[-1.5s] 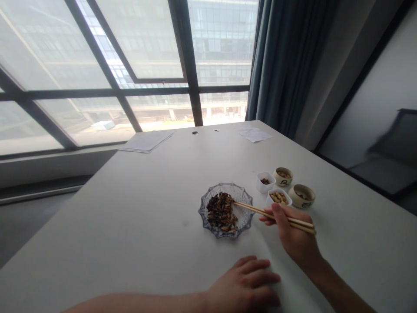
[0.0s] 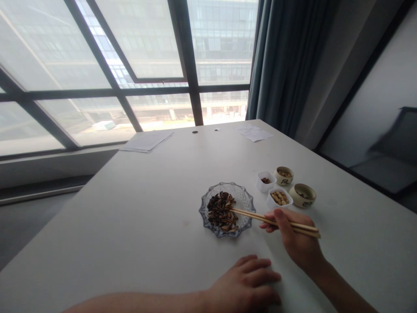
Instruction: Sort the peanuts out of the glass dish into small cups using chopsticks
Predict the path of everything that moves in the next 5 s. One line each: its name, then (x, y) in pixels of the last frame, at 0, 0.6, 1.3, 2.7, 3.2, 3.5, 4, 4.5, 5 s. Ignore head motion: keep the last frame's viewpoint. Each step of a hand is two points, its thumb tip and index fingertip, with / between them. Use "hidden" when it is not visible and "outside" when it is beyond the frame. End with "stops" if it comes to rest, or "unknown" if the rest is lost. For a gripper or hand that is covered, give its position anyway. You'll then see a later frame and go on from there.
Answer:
pair of wooden chopsticks: (275, 222) (321, 198) (293, 211) (316, 198) (271, 222) (268, 224) (284, 212) (321, 195) (284, 213)
right hand: (274, 208)/(265, 219) (326, 185)/(309, 190) (296, 199)/(283, 205) (317, 187)/(304, 191) (269, 216)/(261, 222) (266, 219)/(258, 227) (289, 200)/(277, 205) (329, 183)/(313, 188) (288, 203)/(276, 207)

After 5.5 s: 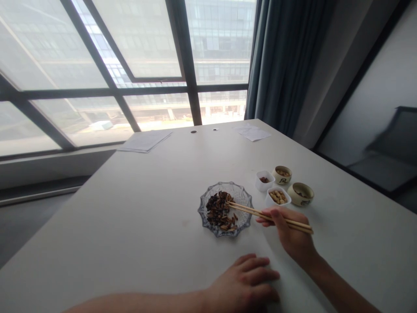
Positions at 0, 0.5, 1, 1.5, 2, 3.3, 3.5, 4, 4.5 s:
pair of wooden chopsticks: (270, 217) (312, 199) (321, 196) (274, 220) (270, 220) (376, 210) (373, 206) (367, 209) (273, 221)
right hand: (269, 209)/(261, 214) (319, 187)/(302, 191) (327, 185)/(310, 189) (275, 208)/(265, 218) (270, 212)/(259, 220) (414, 197)/(389, 214) (396, 197)/(375, 205) (390, 199)/(366, 206) (271, 207)/(263, 221)

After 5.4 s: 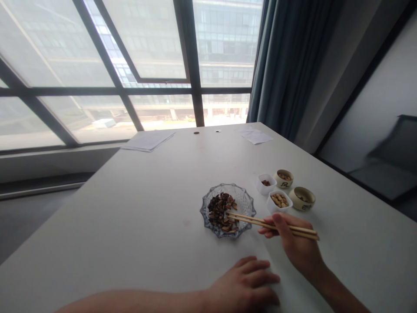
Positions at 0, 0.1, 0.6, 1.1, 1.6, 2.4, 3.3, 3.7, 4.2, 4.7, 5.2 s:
pair of wooden chopsticks: (273, 224) (273, 224) (287, 223) (323, 220) (362, 217) (266, 221) (371, 223) (367, 223) (274, 221) (270, 220) (327, 195)
right hand: (273, 216)/(264, 222) (272, 216)/(264, 222) (291, 207)/(279, 215) unknown

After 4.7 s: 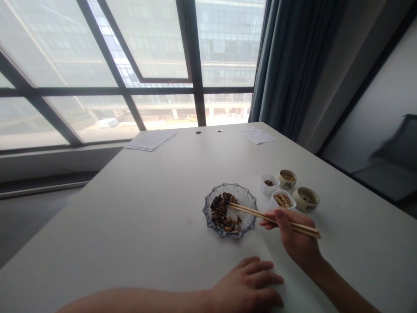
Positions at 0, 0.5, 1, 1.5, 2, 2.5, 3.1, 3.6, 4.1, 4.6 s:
pair of wooden chopsticks: (274, 220) (332, 196) (317, 199) (278, 216) (314, 202) (313, 204) (281, 219) (327, 198) (304, 205) (275, 214)
right hand: (274, 207)/(266, 216) (340, 183)/(320, 189) (323, 188)/(308, 193) (277, 208)/(268, 214) (316, 190)/(303, 195) (316, 191)/(302, 197) (277, 211)/(270, 217) (333, 185)/(315, 192) (308, 195)/(295, 199) (274, 208)/(266, 213)

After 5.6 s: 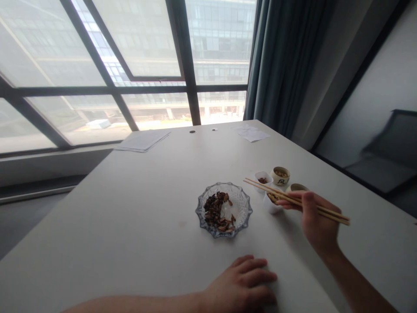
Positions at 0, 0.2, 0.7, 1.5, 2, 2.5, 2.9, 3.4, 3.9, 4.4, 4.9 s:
pair of wooden chopsticks: (296, 201) (272, 211) (266, 213) (292, 203) (322, 196) (268, 221) (263, 223) (264, 225) (261, 225) (264, 221) (359, 194)
right hand: (301, 191)/(288, 194) (273, 203)/(264, 209) (265, 205)/(256, 210) (293, 194)/(281, 196) (325, 181)/(308, 187) (269, 211)/(259, 219) (264, 214)/(253, 220) (263, 216)/(255, 224) (265, 214)/(254, 224) (268, 210)/(258, 219) (397, 182)/(358, 194)

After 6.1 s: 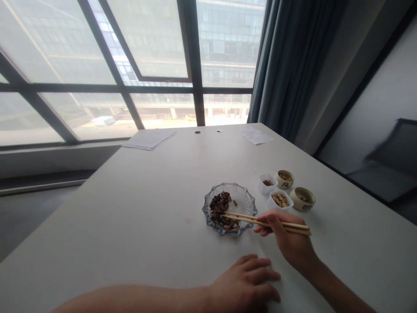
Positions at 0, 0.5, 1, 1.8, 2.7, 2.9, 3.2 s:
pair of wooden chopsticks: (267, 223) (287, 222) (283, 220) (275, 217) (255, 207) (257, 209) (282, 211)
left hand: outside/(276, 301) outside/(276, 301) (270, 308)/(276, 301) outside/(277, 301) outside/(276, 301) outside/(276, 301) (273, 312)/(275, 301)
right hand: (267, 212)/(259, 223) (290, 211)/(280, 216) unknown

